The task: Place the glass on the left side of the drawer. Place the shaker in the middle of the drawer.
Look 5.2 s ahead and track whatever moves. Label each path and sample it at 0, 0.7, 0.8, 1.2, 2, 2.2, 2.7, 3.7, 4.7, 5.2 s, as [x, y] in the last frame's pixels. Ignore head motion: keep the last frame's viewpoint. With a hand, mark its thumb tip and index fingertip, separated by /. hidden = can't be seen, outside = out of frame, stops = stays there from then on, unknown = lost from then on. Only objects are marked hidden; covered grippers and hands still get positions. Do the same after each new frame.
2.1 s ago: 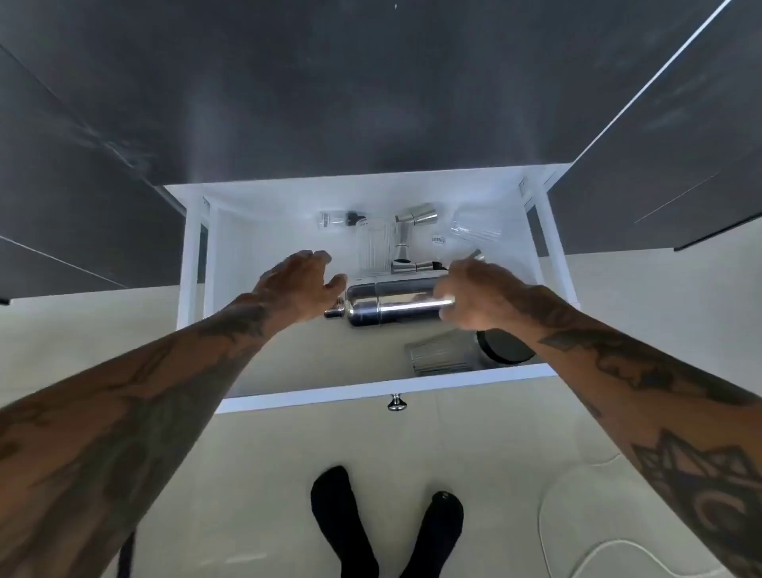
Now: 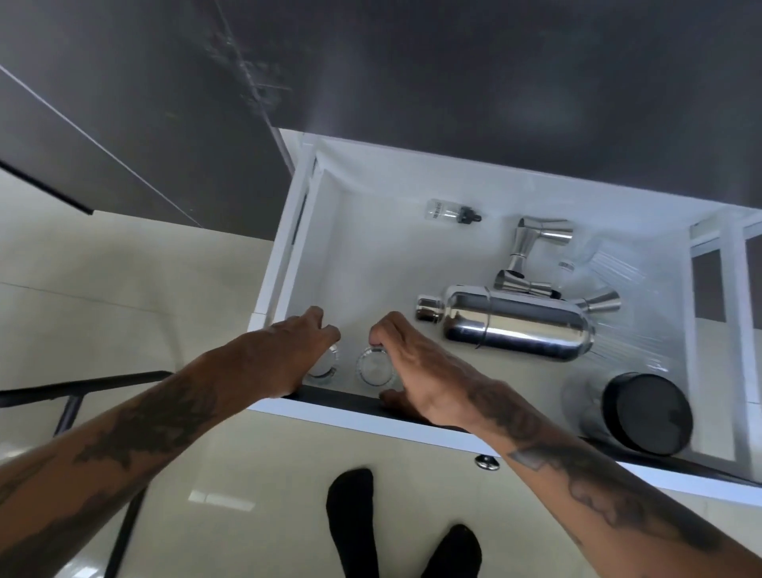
ribbed clear glass: [613, 260] [613, 260] [613, 260] [547, 255] [329, 241] [313, 277] [331, 291] [323, 305] stops
ribbed clear glass: [625, 348] [622, 338] [623, 340] outside [524, 270] [395, 295] [381, 305] [394, 307] stops
steel cocktail shaker: [510, 322] [510, 322] [510, 322] [510, 322] [510, 322] [510, 322] [510, 322] [510, 322] [501, 390] [504, 391]
right hand: [389, 391]/[369, 343] [596, 361]/[590, 306] [598, 359]/[593, 309] [708, 369]/[720, 305] [484, 299]/[528, 236] [385, 317]/[403, 270] [374, 328]/[385, 286] [521, 323]/[527, 275] [589, 312]/[579, 282] [598, 329]/[616, 300]

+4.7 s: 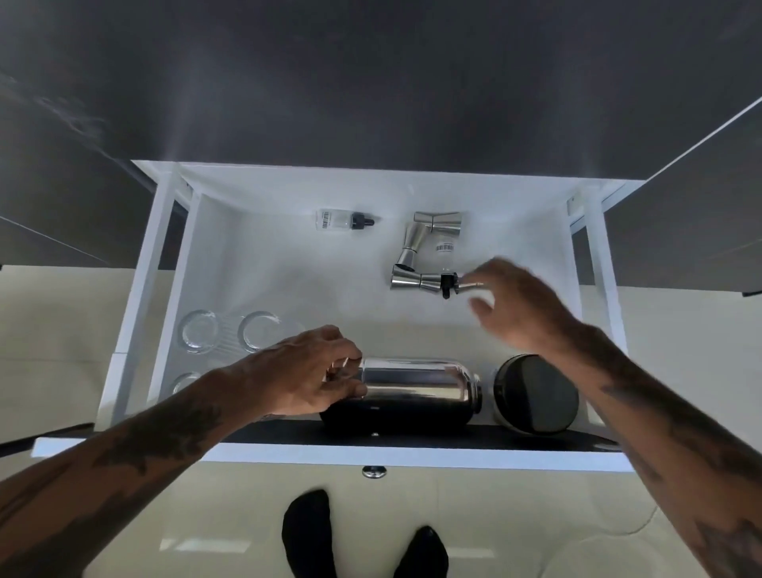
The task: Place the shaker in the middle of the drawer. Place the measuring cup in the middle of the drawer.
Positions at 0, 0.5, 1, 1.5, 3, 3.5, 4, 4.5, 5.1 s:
steel measuring cup: [472, 284] [477, 288] [427, 342] stops
steel measuring cup: [416, 280] [416, 280] [416, 280] [410, 286] [393, 342] stops
steel measuring cup: [411, 245] [411, 245] [411, 245] [411, 245] [407, 241] [368, 286] [365, 337] stops
steel measuring cup: [438, 222] [438, 222] [438, 222] [438, 222] [438, 222] [426, 242] [464, 331] [457, 343] [457, 343]
clear dropper bottle with black cap: [345, 220] [345, 220] [345, 220] [345, 220] [345, 220] [345, 220] [345, 220] [361, 219] [379, 288]
clear dropper bottle with black cap: [446, 263] [446, 263] [446, 263] [446, 263] [446, 263] [446, 263] [446, 263] [446, 263] [415, 299]
left hand: [368, 385]/[360, 368] [370, 385]/[356, 365] [381, 358]/[364, 347] [411, 264]/[395, 276] [406, 260]/[393, 237] [374, 312]/[372, 274] [346, 359]/[379, 325] [340, 237]/[356, 213] [380, 305]/[390, 282]
right hand: [472, 300]/[463, 271] [468, 316]/[481, 285] [412, 342]/[422, 331] [399, 346]/[414, 331] [445, 230]/[460, 203] [428, 251]/[431, 234] [456, 351]/[445, 324] [465, 264]/[465, 249] [415, 321]/[406, 295]

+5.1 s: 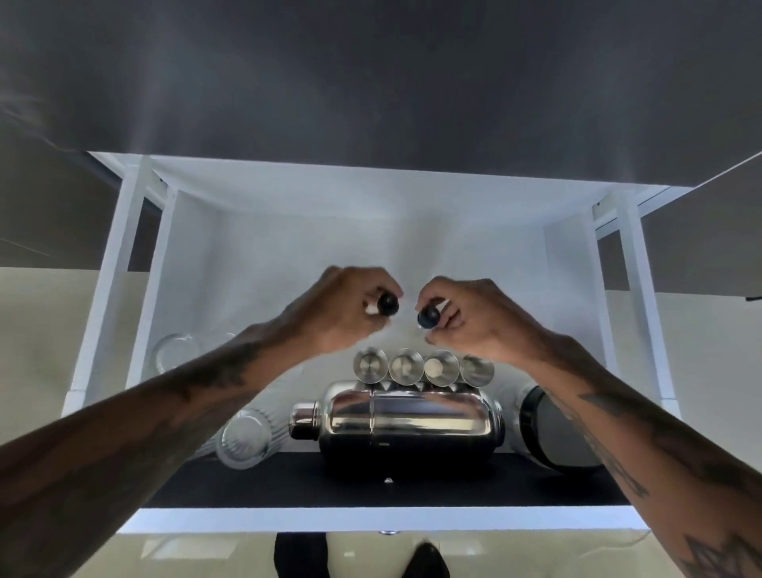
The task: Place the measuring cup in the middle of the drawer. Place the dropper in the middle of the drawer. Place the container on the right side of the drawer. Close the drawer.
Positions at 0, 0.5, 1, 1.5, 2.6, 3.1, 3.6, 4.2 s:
clear dropper bottle with black cap: [387, 304] [391, 338] [391, 338] [391, 338] [391, 338] [391, 338] [391, 338] hidden
clear dropper bottle with black cap: [429, 317] [420, 339] [420, 339] [420, 339] [420, 339] [420, 339] [420, 339] hidden
clear container with black lid: [554, 429] [554, 429] [577, 425] [587, 428] [588, 437] [588, 437] [588, 437] hidden
white drawer with dark front: [387, 342] [387, 342] [387, 342] [387, 342] [387, 342] [392, 342] [384, 267] [383, 195]
left hand: [389, 325]/[401, 298] [374, 302]/[391, 289] [572, 407]/[547, 433] [571, 411]/[541, 426] [321, 494]/[312, 442] outside/[262, 499] [316, 426]/[276, 335] [326, 257]/[282, 174]
right hand: [428, 341]/[418, 312] [504, 315]/[474, 303] [591, 413]/[568, 372] [603, 412]/[578, 380] [488, 497]/[487, 451] [475, 565]/[514, 479] [462, 401]/[510, 325] [431, 261]/[493, 198]

